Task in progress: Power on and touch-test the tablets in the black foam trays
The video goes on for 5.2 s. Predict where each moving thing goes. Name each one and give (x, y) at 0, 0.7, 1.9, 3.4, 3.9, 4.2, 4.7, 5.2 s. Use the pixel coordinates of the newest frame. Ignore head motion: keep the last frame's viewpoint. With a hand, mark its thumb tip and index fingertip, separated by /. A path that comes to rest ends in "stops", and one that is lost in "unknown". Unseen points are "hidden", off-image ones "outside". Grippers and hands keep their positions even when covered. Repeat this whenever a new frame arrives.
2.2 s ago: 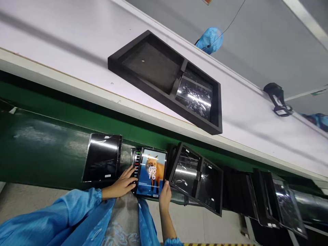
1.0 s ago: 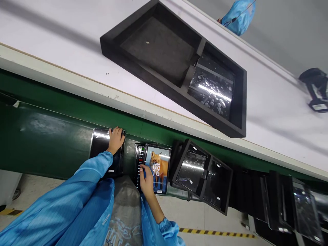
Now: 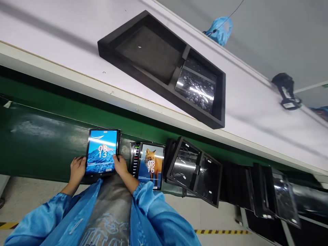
tablet with blue mountain wallpaper: (102, 152) (154, 168) (152, 165) stops
tablet with orange fruit wallpaper: hidden (105, 152) (105, 151) (107, 155) (147, 164) (153, 165) (135, 156) (117, 150)
tablet with fox wallpaper: hidden hidden hidden hidden hidden (143, 153) (114, 143) (98, 143)
left hand: (85, 159)/(88, 161) (135, 172)/(137, 172) (93, 138)/(90, 135) (91, 159)/(95, 162) (135, 176)/(139, 168) (137, 177)/(142, 167) (114, 161)/(119, 155) (95, 154)/(98, 152)
right hand: (114, 154)/(114, 156) (168, 179)/(167, 174) (137, 167)/(135, 162) (122, 158)/(120, 159) unknown

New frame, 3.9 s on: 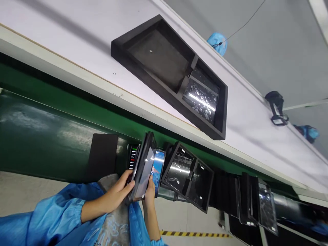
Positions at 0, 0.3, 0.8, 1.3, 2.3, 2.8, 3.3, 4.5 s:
tablet with orange fruit wallpaper: (145, 167) (150, 169) (132, 158) (113, 150) (158, 170) stops
tablet with fox wallpaper: hidden (140, 156) (112, 143) (94, 141) (103, 150) (103, 149) (104, 151) (102, 153)
left hand: (132, 180)/(136, 171) (134, 181)/(139, 171) (111, 163)/(116, 156) (91, 153)/(94, 151) stops

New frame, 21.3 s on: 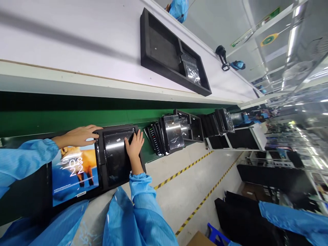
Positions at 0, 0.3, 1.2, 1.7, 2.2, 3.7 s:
left hand: (96, 140)/(98, 141) (96, 140)/(98, 141) (43, 161)/(32, 148) (51, 168)/(45, 159) (49, 168)/(45, 158) (81, 182)/(86, 172)
right hand: (126, 138)/(134, 133) (127, 136)/(133, 133) (127, 137)/(134, 132) (128, 136)/(134, 132) (128, 136)/(134, 132) (140, 155)/(142, 151)

